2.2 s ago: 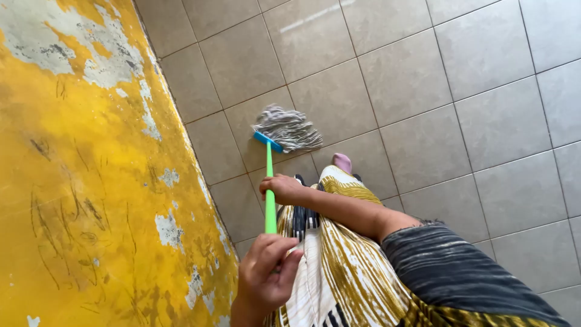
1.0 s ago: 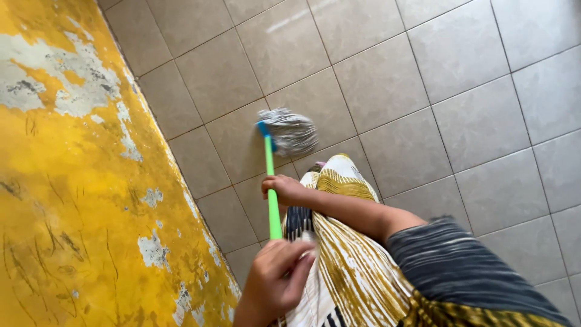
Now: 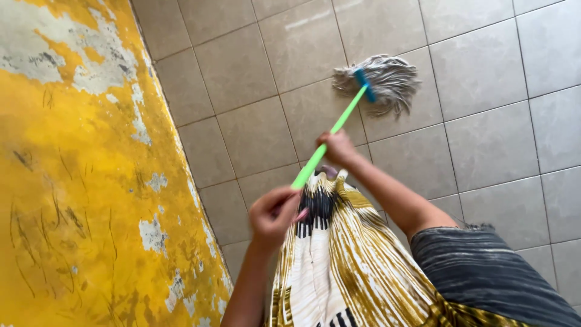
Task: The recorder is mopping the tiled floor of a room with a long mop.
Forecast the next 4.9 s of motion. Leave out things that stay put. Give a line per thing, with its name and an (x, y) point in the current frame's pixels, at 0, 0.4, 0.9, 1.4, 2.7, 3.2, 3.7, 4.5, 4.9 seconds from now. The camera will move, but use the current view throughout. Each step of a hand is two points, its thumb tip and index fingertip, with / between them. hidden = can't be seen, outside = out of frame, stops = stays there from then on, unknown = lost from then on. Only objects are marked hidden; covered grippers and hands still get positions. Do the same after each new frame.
string mop with green handle: (340, 124) (255, 188) (321, 209) (253, 264) (384, 280) (422, 285) (369, 247) (318, 307) (303, 290)
left hand: (296, 199)/(296, 192) (267, 271)/(263, 256) (288, 317)/(291, 308) outside outside outside outside outside outside
right hand: (322, 149)/(318, 147) (257, 216)/(254, 214) (313, 220)/(312, 216) (251, 275)/(247, 271) (355, 263)/(359, 261) (390, 260)/(396, 260) (344, 246)/(343, 248) (317, 296)/(320, 291) (303, 282)/(302, 281)

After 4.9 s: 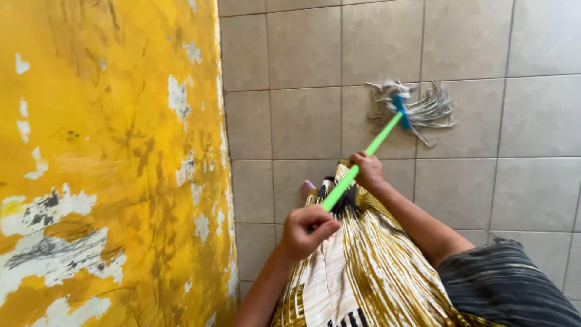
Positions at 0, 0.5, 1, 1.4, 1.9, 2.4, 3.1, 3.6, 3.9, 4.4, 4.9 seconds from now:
string mop with green handle: (377, 143) (236, 155) (278, 188) (371, 187) (254, 196) (328, 191) (279, 184) (350, 179) (437, 167) (351, 151) (442, 160)
left hand: (336, 224)/(334, 225) (238, 259)/(238, 260) (257, 308)/(258, 299) (328, 269)/(328, 262) (258, 310)/(254, 301) (289, 303)/(293, 293) (276, 298)/(274, 288) (336, 300)/(340, 287) (405, 249)/(403, 243) (392, 260)/(388, 251) (477, 278)/(478, 260)
right hand: (351, 167)/(351, 165) (244, 184)/(241, 181) (281, 215)/(279, 210) (352, 201)/(351, 198) (249, 221)/(249, 216) (312, 211)/(312, 206) (264, 204)/(265, 201) (320, 196)/(323, 195) (394, 177)/(397, 177) (317, 182)/(318, 177) (399, 187)/(401, 184)

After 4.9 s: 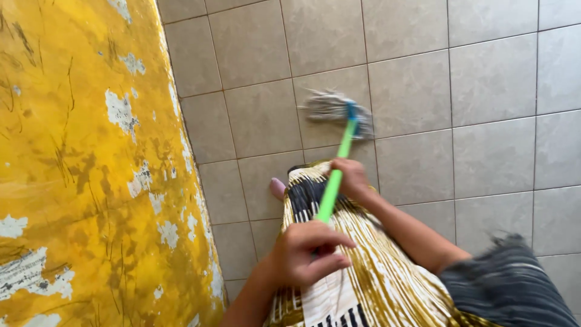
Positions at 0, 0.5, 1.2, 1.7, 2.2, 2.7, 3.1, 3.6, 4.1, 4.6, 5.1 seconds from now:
string mop with green handle: (346, 146) (355, 177) (194, 280) (310, 267) (233, 296) (263, 326) (363, 314) outside outside outside outside
left hand: (345, 260)/(347, 243) (303, 256)/(303, 254) outside outside outside outside outside outside outside outside outside
right hand: (331, 175)/(332, 172) (333, 194)/(335, 189) (202, 285)/(201, 281) (303, 262)/(303, 261) (225, 296)/(226, 293) (258, 318)/(259, 313) (345, 296)/(349, 294) outside outside outside outside

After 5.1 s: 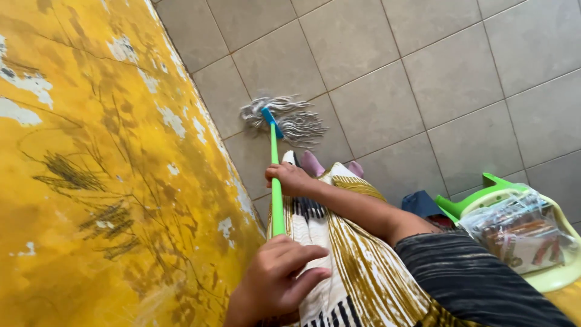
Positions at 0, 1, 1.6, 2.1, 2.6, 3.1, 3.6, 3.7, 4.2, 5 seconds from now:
string mop with green handle: (274, 154) (340, 192) (286, 198) (423, 214) (414, 168) (512, 198) (567, 197) (566, 189) outside (552, 25)
left hand: (328, 274)/(323, 254) outside outside outside outside/(440, 319) outside/(555, 325) (571, 261)/(564, 256) (572, 258)/(565, 253) outside outside
right hand: (268, 185)/(271, 179) (316, 215)/(316, 213) (270, 216)/(270, 214) (376, 208)/(382, 208) (354, 170)/(361, 168) (428, 194)/(433, 193) (486, 185)/(488, 183) (480, 179)/(482, 178) (473, 157)/(479, 154) (439, 65)/(443, 59)

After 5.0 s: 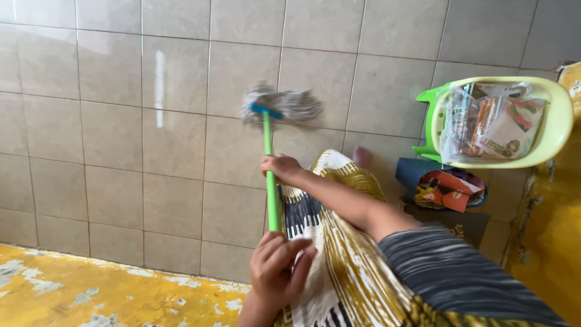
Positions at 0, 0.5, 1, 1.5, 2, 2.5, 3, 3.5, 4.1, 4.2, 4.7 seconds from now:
string mop with green handle: (268, 146) (373, 99) (410, 74) (393, 46) (446, 19) outside outside outside outside outside outside
left hand: (312, 248)/(308, 245) (390, 200)/(392, 191) (439, 153)/(436, 148) (465, 117)/(464, 111) (414, 71)/(414, 70) outside outside outside outside outside outside
right hand: (271, 177)/(267, 175) (350, 136)/(347, 136) (362, 118)/(366, 120) (356, 94)/(353, 97) (401, 66)/(401, 70) (290, 56)/(288, 55) (403, 6)/(401, 14) outside outside outside outside

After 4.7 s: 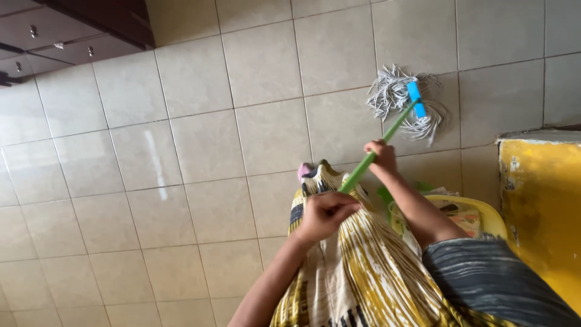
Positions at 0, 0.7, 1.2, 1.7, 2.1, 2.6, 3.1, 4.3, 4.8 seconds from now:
string mop with green handle: (392, 131) (251, 100) (438, 43) (357, 34) (297, 3) outside outside outside outside
left hand: (357, 207)/(356, 203) (256, 181)/(253, 178) (420, 89)/(421, 84) (336, 85)/(334, 79) (339, 29)/(337, 17) (351, 24)/(352, 22) outside outside outside
right hand: (368, 149)/(366, 148) (249, 141)/(252, 142) (406, 85)/(405, 83) (325, 94)/(325, 93) (289, 70)/(291, 72) (367, 42)/(365, 43) (246, 30)/(255, 35) outside outside

